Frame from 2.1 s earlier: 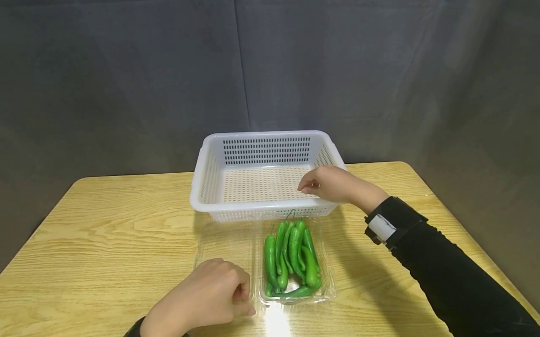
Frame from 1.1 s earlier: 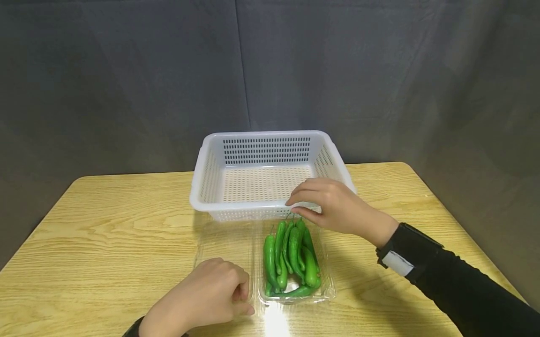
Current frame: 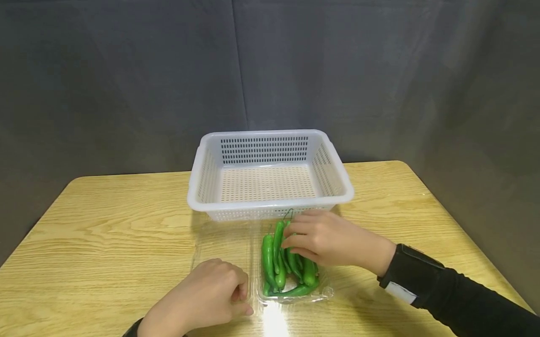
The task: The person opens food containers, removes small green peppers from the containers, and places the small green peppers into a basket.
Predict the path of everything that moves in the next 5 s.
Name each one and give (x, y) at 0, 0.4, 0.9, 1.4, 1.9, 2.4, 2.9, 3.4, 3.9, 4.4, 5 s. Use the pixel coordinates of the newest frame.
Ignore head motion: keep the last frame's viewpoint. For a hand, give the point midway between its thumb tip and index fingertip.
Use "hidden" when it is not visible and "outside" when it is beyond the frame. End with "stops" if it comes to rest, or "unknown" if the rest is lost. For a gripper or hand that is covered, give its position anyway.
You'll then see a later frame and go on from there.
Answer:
pair of curved green peppers: (293, 258) (293, 258) (293, 258) (293, 262) (290, 262) (285, 260) (283, 254) (282, 244) (283, 230) (291, 210) (300, 185)
right hand: (288, 244) (291, 243) (290, 246) (290, 248) (289, 245) (286, 241) (283, 234) (282, 224) (285, 214) (291, 199) (301, 172)

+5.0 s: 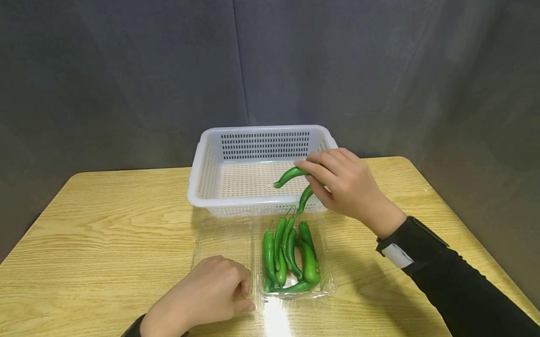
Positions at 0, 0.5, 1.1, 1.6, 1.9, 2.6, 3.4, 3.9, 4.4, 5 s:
pair of curved green peppers: (302, 182) (312, 167) (312, 163) (306, 176) (301, 183) (300, 186) (297, 189) stops
right hand: (303, 168) (314, 155) (319, 154) (312, 169) (305, 176) (301, 184) (301, 186) (308, 185) (310, 191) (304, 214)

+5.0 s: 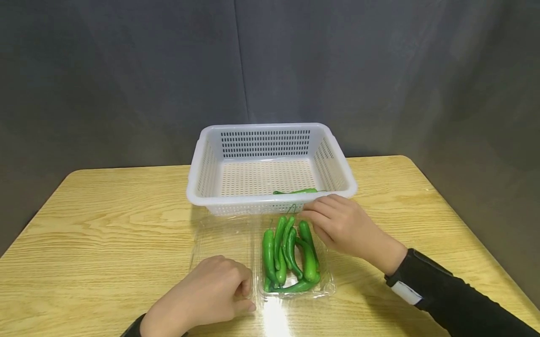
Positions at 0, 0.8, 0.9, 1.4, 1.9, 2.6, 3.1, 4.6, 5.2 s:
thick green pepper: (309, 261) (309, 261) (309, 261) (309, 261) (309, 261) (308, 269) (303, 268) (286, 251) (289, 224)
right hand: (305, 212) (299, 247) (299, 250) (295, 261) (297, 267) (300, 270) (299, 271) (278, 255) (279, 226)

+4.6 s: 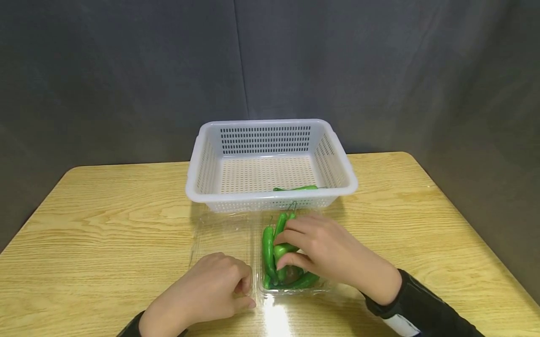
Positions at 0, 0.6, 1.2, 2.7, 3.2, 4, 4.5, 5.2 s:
thick green pepper: (286, 250) (288, 223) (293, 200) (312, 178) (313, 181) (307, 186) (304, 187) hidden
right hand: (278, 253) (279, 224) (286, 198) (306, 178) (307, 179) (307, 183) (308, 183) (310, 179)

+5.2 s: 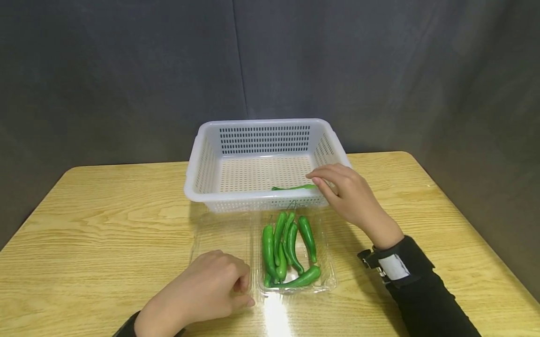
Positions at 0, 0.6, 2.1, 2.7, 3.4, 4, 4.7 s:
right hand: (310, 179) (304, 187) (284, 218) (281, 227) (284, 226) (286, 225) (290, 226)

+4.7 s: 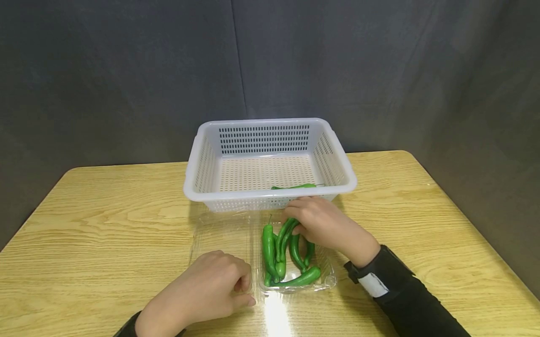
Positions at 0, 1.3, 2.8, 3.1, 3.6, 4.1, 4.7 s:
pair of slender green peppers: (285, 231) (286, 232) (277, 227) (279, 218) (283, 203) (290, 194) (300, 187)
right hand: (290, 225) (291, 228) (284, 221) (286, 212) (291, 197) (298, 189) (306, 184)

